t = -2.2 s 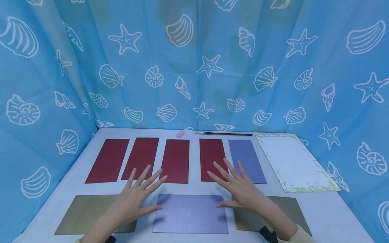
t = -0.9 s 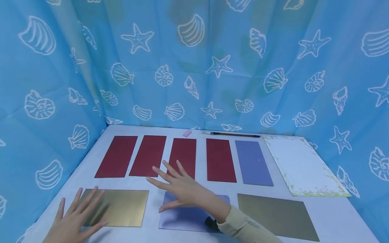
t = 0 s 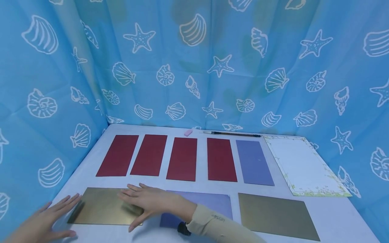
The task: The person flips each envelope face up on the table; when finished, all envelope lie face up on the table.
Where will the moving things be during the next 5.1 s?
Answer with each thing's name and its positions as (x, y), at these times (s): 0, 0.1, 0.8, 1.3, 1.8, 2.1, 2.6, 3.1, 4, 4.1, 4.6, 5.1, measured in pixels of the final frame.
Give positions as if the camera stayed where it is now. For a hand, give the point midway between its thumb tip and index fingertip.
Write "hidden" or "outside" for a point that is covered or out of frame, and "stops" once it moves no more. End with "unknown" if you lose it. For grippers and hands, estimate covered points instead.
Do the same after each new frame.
gold envelope: (111, 207) (111, 207) (110, 208) (110, 209) (111, 204) (112, 201) (112, 200) (112, 198) (110, 192) (110, 192) (108, 198) (114, 205)
left hand: (90, 211) (90, 213) (91, 216) (90, 217) (85, 210) (82, 207) (82, 205) (81, 202) (79, 197) (78, 195) (79, 188) (92, 193)
right hand: (131, 208) (133, 211) (141, 215) (145, 217) (145, 209) (145, 204) (145, 202) (145, 199) (146, 186) (147, 183) (147, 179) (151, 182)

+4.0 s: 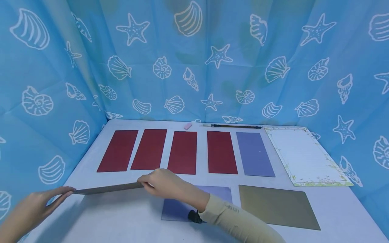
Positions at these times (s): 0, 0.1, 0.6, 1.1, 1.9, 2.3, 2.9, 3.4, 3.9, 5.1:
gold envelope: (110, 188) (110, 188) (108, 194) (115, 200) (117, 200) (117, 200) (118, 199) (115, 200) stops
left hand: (80, 193) (79, 192) (79, 185) (93, 190) (101, 187) (100, 184) (102, 217) (98, 218) (98, 215) (159, 205)
right hand: (146, 181) (147, 178) (146, 175) (151, 177) (153, 180) (152, 179) (151, 206) (149, 208) (149, 204) (185, 194)

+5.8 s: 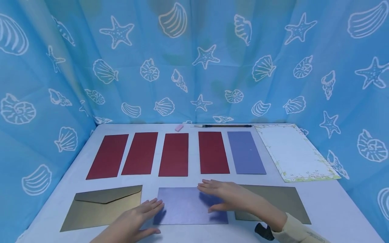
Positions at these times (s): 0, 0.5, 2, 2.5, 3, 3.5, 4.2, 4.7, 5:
lavender envelope: (192, 205) (192, 205) (192, 204) (192, 198) (191, 199) (190, 199) (190, 195) (192, 200) (192, 200)
left hand: (168, 214) (168, 211) (167, 207) (163, 202) (162, 196) (162, 191) (165, 182) (168, 183) (169, 183)
right hand: (206, 197) (217, 204) (224, 200) (225, 196) (228, 193) (227, 192) (217, 178) (218, 181) (217, 183)

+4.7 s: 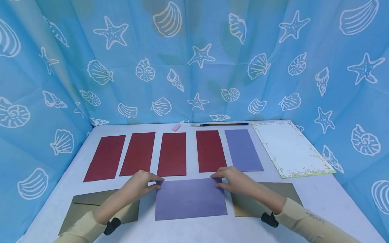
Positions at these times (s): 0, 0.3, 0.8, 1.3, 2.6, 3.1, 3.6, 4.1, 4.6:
left hand: (166, 182) (167, 183) (168, 184) (169, 203) (171, 208) (191, 202) (213, 202) (232, 207) (247, 212)
right hand: (216, 180) (215, 181) (217, 182) (221, 195) (226, 198) (240, 198) (255, 197) (269, 197) (283, 196)

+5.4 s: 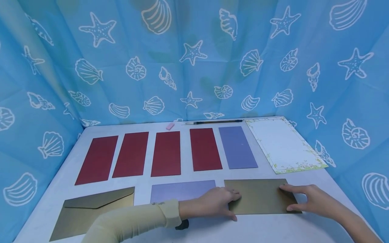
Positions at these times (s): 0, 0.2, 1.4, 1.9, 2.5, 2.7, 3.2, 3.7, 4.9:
gold envelope: (262, 196) (262, 197) (264, 192) (265, 189) (266, 195) (267, 194) (264, 193) (263, 193) (261, 196)
left hand: (241, 203) (240, 203) (242, 197) (237, 190) (239, 192) (239, 190) (238, 181) (235, 180) (234, 180)
right hand: (282, 195) (282, 196) (295, 194) (295, 186) (299, 183) (297, 182) (292, 179) (289, 177) (282, 178)

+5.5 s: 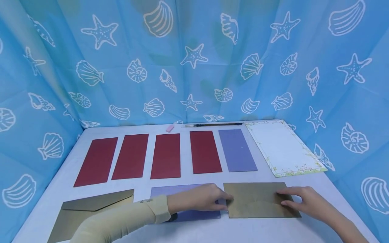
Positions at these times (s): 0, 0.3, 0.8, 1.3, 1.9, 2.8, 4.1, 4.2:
left hand: (231, 201) (232, 201) (233, 189) (236, 178) (242, 171) (237, 168) (241, 164) (242, 163)
right hand: (277, 196) (277, 197) (275, 181) (264, 163) (254, 152) (252, 152) (253, 144) (253, 141)

